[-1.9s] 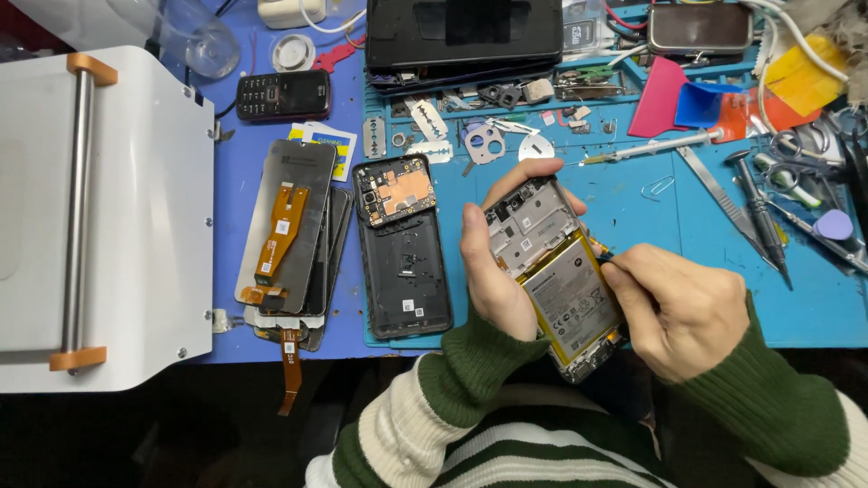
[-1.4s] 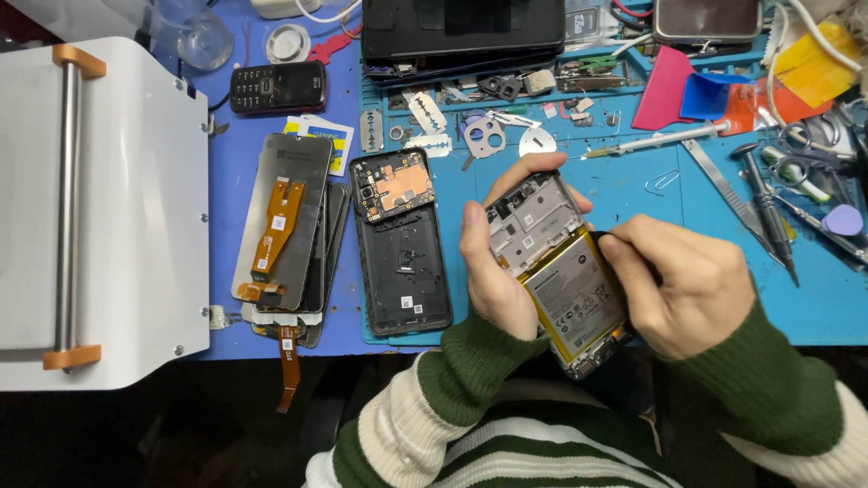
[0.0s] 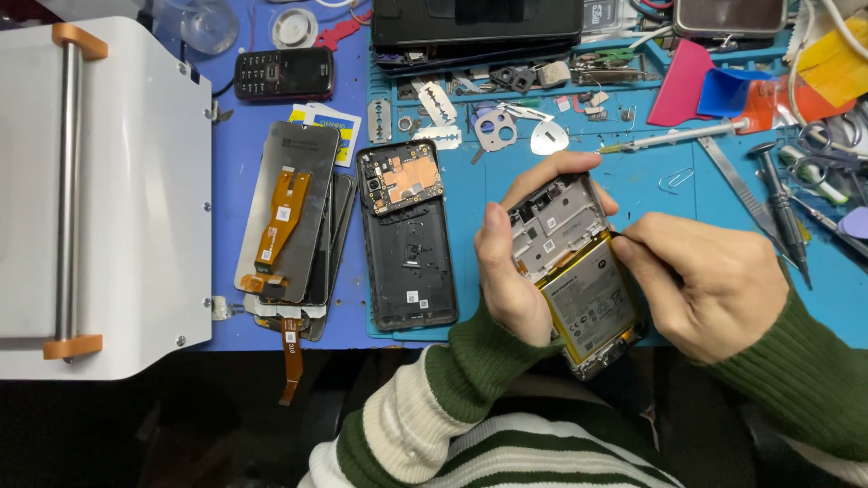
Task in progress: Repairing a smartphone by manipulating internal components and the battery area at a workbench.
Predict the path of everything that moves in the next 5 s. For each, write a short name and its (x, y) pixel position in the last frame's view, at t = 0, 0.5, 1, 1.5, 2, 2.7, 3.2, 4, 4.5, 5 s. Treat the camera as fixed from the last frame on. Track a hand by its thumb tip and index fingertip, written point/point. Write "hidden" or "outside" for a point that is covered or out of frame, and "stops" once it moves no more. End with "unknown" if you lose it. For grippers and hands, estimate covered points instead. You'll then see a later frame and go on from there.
flat black pry tool: (632, 243) (636, 243) (633, 246) (630, 241) (635, 239) (616, 244) (623, 262) (608, 232) (616, 245) (633, 282)
left hand: (488, 209)/(592, 165) (492, 207)/(595, 167) (485, 208)/(588, 167) (486, 212)/(589, 171) (487, 207)/(593, 167) (476, 211)/(580, 168) (475, 195)/(573, 157) (483, 202)/(578, 165) stops
right hand: (624, 244)/(638, 270) (624, 243)/(655, 279) (619, 253)/(647, 282) (619, 244)/(654, 278) (625, 241)/(626, 252) (622, 257)/(635, 277) (627, 271)/(621, 285) (607, 242)/(622, 262) (624, 253)/(614, 268) (632, 290)/(640, 310)

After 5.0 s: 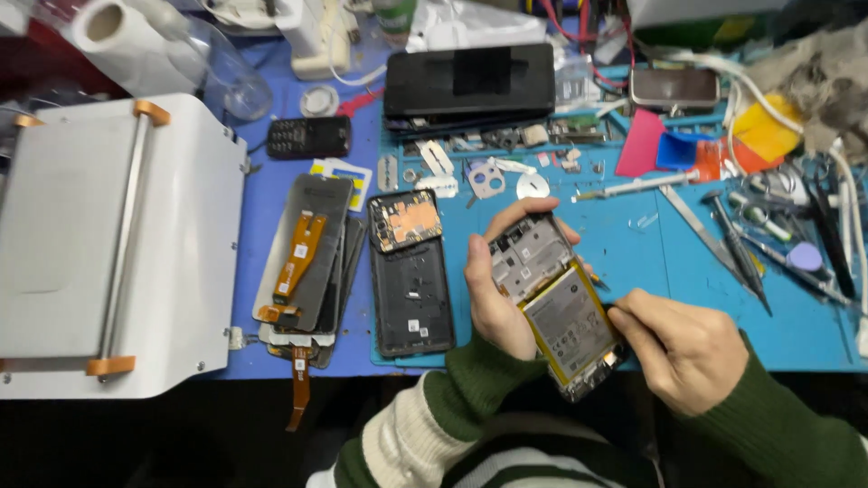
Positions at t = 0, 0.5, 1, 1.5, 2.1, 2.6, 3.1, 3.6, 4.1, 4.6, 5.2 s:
opened smartphone with yellow-edged battery: (555, 304) (560, 295) (560, 294) (562, 296) (572, 297) (542, 285) (622, 281) (564, 293) (540, 289) (533, 282) (540, 282)
flat black pry tool: (617, 309) (607, 293) (615, 305) (631, 318) (639, 308) (667, 320) (765, 196) (683, 221) (621, 271) (614, 277) (631, 288)
left hand: (475, 238)/(553, 207) (480, 236)/(550, 206) (479, 231)/(550, 202) (473, 244)/(549, 213) (474, 269)/(555, 218) (419, 309)/(451, 223) (510, 341)/(538, 273) (493, 262)/(595, 211) (434, 293)/(519, 216) (433, 274)/(503, 218) (441, 278)/(509, 225)
right hand: (617, 317)/(626, 336) (615, 297)/(628, 322) (621, 310)/(640, 337) (638, 320)/(642, 327) (652, 302)/(667, 317) (679, 326)/(648, 308) (752, 195)/(735, 181) (687, 216)/(684, 205) (621, 267)/(620, 262) (602, 269)/(608, 269) (614, 272)/(620, 268)

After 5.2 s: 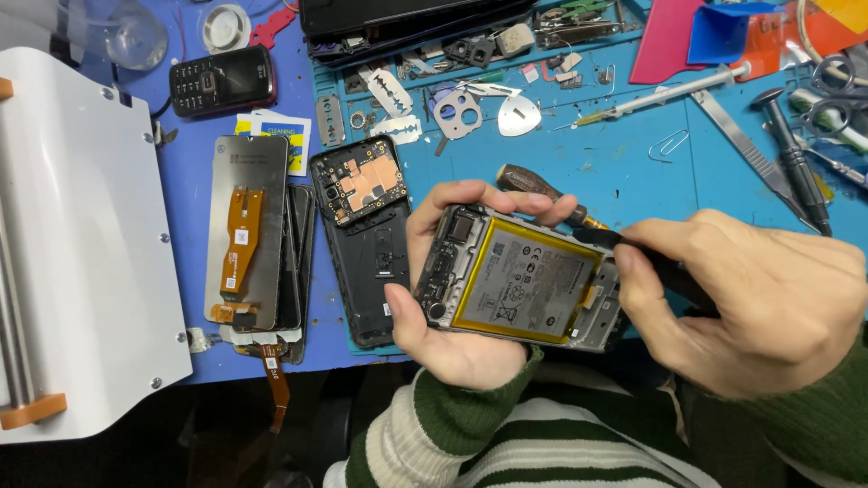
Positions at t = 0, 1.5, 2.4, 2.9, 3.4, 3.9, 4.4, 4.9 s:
opened smartphone with yellow-edged battery: (522, 279) (518, 282) (503, 306) (511, 314) (520, 320) (522, 318) (508, 308) (510, 302)
flat black pry tool: (644, 260) (576, 241) (541, 241) (543, 240) (545, 240) (547, 240) (534, 227) (549, 235)
left hand: (389, 289)/(476, 199) (389, 283)/(483, 190) (396, 296)/(490, 209) (386, 292)/(489, 202) (403, 295)/(506, 211) (416, 285)/(511, 205) (413, 284)/(500, 202) (413, 268)/(501, 197)
right hand: (622, 241)/(631, 232) (616, 240)/(595, 246) (554, 245)/(603, 280) (529, 235)/(564, 236) (559, 248)/(558, 243) (555, 256)/(565, 256) (544, 237)/(562, 240) (553, 247)/(567, 250)

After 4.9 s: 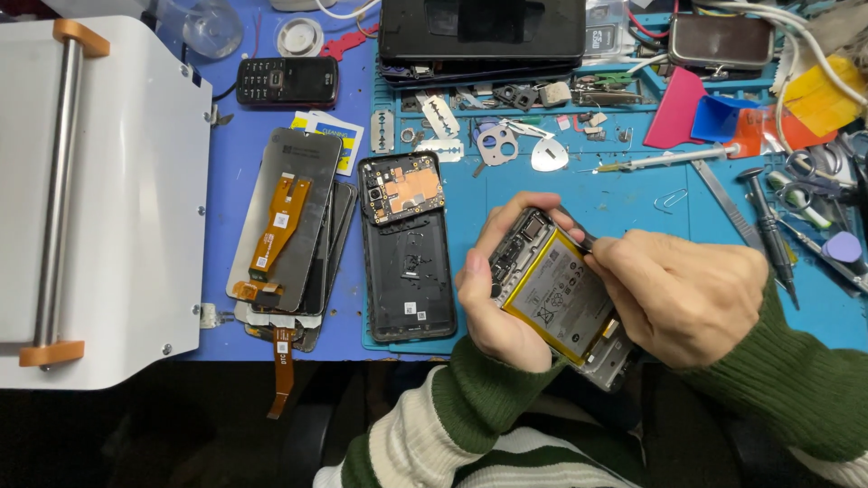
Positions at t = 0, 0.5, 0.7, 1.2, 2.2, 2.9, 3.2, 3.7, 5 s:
opened smartphone with yellow-edged battery: (559, 297) (557, 293) (556, 293) (556, 295) (556, 281) (591, 272) (588, 266) (584, 256) (586, 298)
flat black pry tool: (589, 248) (611, 275) (609, 279) (615, 262) (629, 226) (640, 236) (635, 226) (629, 211) (657, 251)
clear spray bottle: (203, 24) (203, 24) (203, 24) (203, 24) (203, 24) (203, 24) outside hidden (679, 309)
left hand: (475, 255)/(557, 206) (466, 245)/(545, 198) (469, 245)/(544, 208) (477, 246)/(554, 207) (455, 217)/(527, 176) (524, 188)/(555, 166) (512, 181)/(535, 148) (498, 191)/(526, 148) (491, 219)/(545, 193)
right hand: (594, 257)/(602, 264) (618, 282)/(626, 287) (617, 285)/(626, 295) (604, 263)/(602, 269) (619, 233)/(648, 187) outside outside unknown

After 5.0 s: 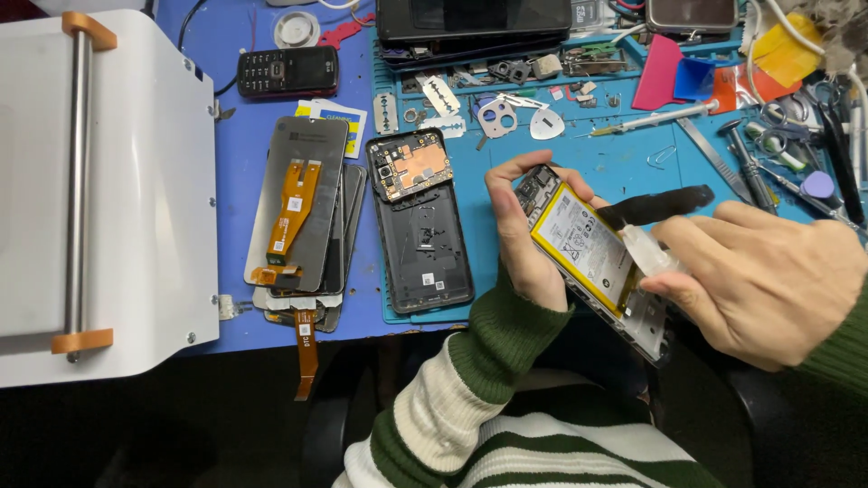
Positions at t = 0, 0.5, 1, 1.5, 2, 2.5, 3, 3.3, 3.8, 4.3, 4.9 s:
opened smartphone with yellow-edged battery: (591, 260) (585, 246) (600, 237) (580, 251) (592, 246) (615, 254) (603, 259) (593, 254) stops
flat black pry tool: (656, 206) (636, 197) (640, 201) (643, 204) (647, 208) (657, 205) (629, 211) (618, 219) (616, 220) (636, 248) (637, 242)
clear spray bottle: (678, 271) (458, 110) outside outside (202, 22) stops
left hand: (494, 190)/(543, 163) (493, 172)/(537, 144) (493, 156)/(546, 129) (489, 155)/(547, 128) (495, 177)/(549, 149) (518, 188)/(585, 137) (495, 197)/(563, 137) (485, 198)/(571, 150) (492, 195)/(576, 157) (496, 195)/(578, 158) (508, 194)/(579, 160)

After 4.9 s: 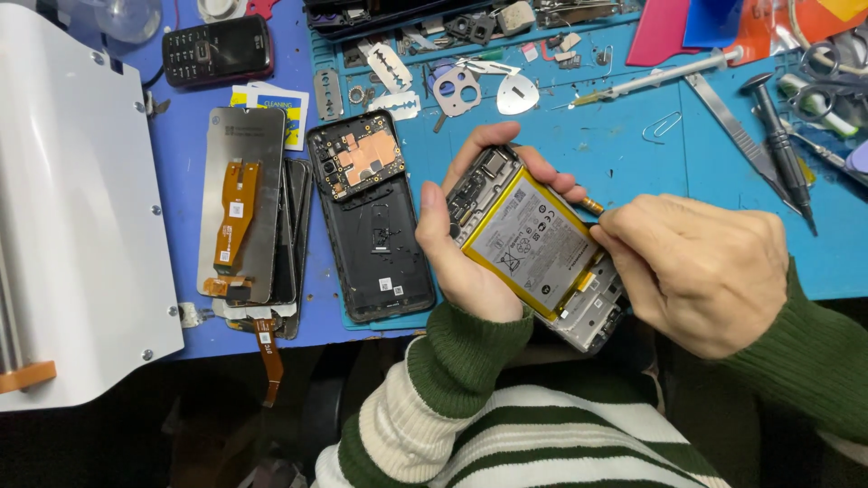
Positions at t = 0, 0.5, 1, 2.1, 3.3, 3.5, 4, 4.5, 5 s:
opened smartphone with yellow-edged battery: (537, 248) (532, 255) (542, 258) (537, 252) (547, 251) (542, 255) (544, 268) (542, 264) (546, 259)
flat black pry tool: (597, 225) (563, 198) (549, 184) (595, 226) (594, 201) (590, 206) (559, 179) (566, 184) (584, 199)
left hand: (429, 185)/(515, 137) (430, 192)/(512, 140) (441, 198)/(511, 140) (434, 188)/(510, 137) (435, 170)/(522, 127) (436, 173)/(519, 130) (445, 188)/(528, 137) (433, 183)/(522, 135) (447, 178)/(528, 135)
right hand: (599, 225)/(619, 240) (569, 198)/(605, 223) (555, 188)/(587, 205) (598, 235)/(611, 242) (601, 219)/(612, 230) (593, 222)/(607, 233) (565, 188)/(584, 210) (575, 198)/(580, 204) (587, 214)/(603, 227)

